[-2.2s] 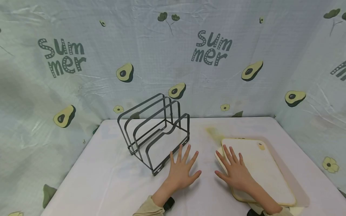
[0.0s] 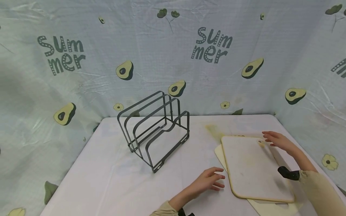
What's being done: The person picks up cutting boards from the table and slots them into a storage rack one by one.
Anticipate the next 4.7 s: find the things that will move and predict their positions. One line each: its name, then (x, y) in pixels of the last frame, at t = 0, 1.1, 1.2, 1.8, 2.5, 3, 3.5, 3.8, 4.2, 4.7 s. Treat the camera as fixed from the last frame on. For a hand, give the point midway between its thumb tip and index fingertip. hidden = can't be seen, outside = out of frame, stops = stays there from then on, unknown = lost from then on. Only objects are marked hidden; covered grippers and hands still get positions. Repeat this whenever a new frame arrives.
white cutting board with yellow rim: (254, 167) (254, 167) (254, 167) (254, 168) (250, 166) (242, 162) (226, 163) (223, 160) (223, 159) (221, 156)
left hand: (221, 173) (224, 184) (224, 184) unknown
right hand: (261, 134) (261, 131) (261, 132) (259, 133) (262, 133) (258, 136) (252, 141) (253, 142) stops

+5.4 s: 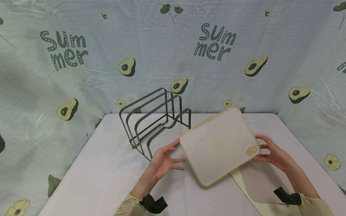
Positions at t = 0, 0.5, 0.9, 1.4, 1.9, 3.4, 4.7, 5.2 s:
white cutting board with yellow rim: (220, 146) (215, 136) (208, 126) (197, 115) (183, 107) (141, 73) (142, 84) (143, 92)
left hand: (175, 144) (172, 136) (165, 131) (155, 122) (139, 114) (102, 90) (110, 102) (114, 110)
right hand: (254, 138) (249, 128) (245, 119) (235, 109) (223, 100) (186, 69) (173, 68) (172, 75)

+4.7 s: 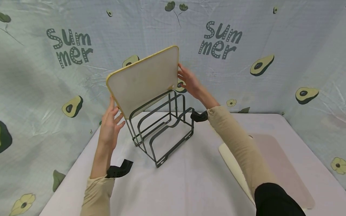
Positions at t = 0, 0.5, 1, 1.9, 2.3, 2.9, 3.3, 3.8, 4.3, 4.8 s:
white cutting board with yellow rim: (146, 82) (147, 90) (148, 98) (150, 107) (151, 110) stops
left hand: (114, 100) (118, 108) (120, 113) (123, 117) (124, 121) (125, 126) stops
right hand: (177, 66) (176, 74) (177, 81) (177, 87) (177, 89) (177, 93) (175, 91) (176, 92) (178, 90) (183, 95)

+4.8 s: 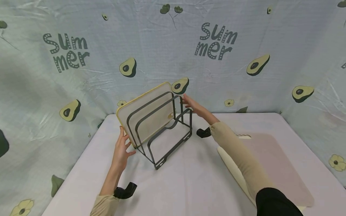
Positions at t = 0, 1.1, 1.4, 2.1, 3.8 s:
left hand: (122, 129) (120, 132) (120, 130) (146, 133) (235, 178)
right hand: (180, 97) (199, 111) (208, 116) (241, 125) unknown

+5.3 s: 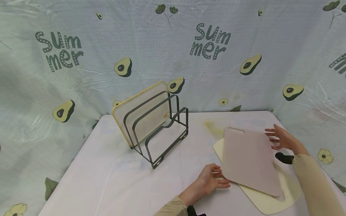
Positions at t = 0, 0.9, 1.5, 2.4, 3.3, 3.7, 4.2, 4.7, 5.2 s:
pink cutting board: (250, 160) (237, 157) (234, 156) (230, 153) (225, 149) (221, 144) (218, 139) (215, 134) (209, 127)
left hand: (219, 169) (201, 155) (195, 154) (191, 151) (185, 147) (183, 146) (181, 143) (177, 139) (173, 137)
right hand: (263, 127) (265, 132) (261, 137) (260, 137) (257, 135) (255, 132) (253, 128) (250, 125) (245, 119)

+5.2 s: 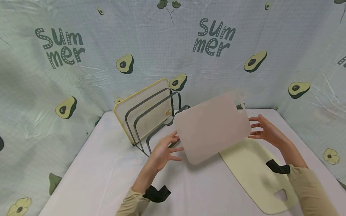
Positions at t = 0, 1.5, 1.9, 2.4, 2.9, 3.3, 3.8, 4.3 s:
pink cutting board: (212, 127) (171, 109) (158, 102) (147, 95) (138, 84) (133, 77) (133, 79) (137, 85)
left hand: (175, 135) (131, 126) (116, 123) (102, 118) (91, 107) (86, 102) (91, 105) (96, 109)
right hand: (249, 118) (211, 99) (202, 93) (192, 85) (188, 76) (183, 72) (181, 72) (182, 77)

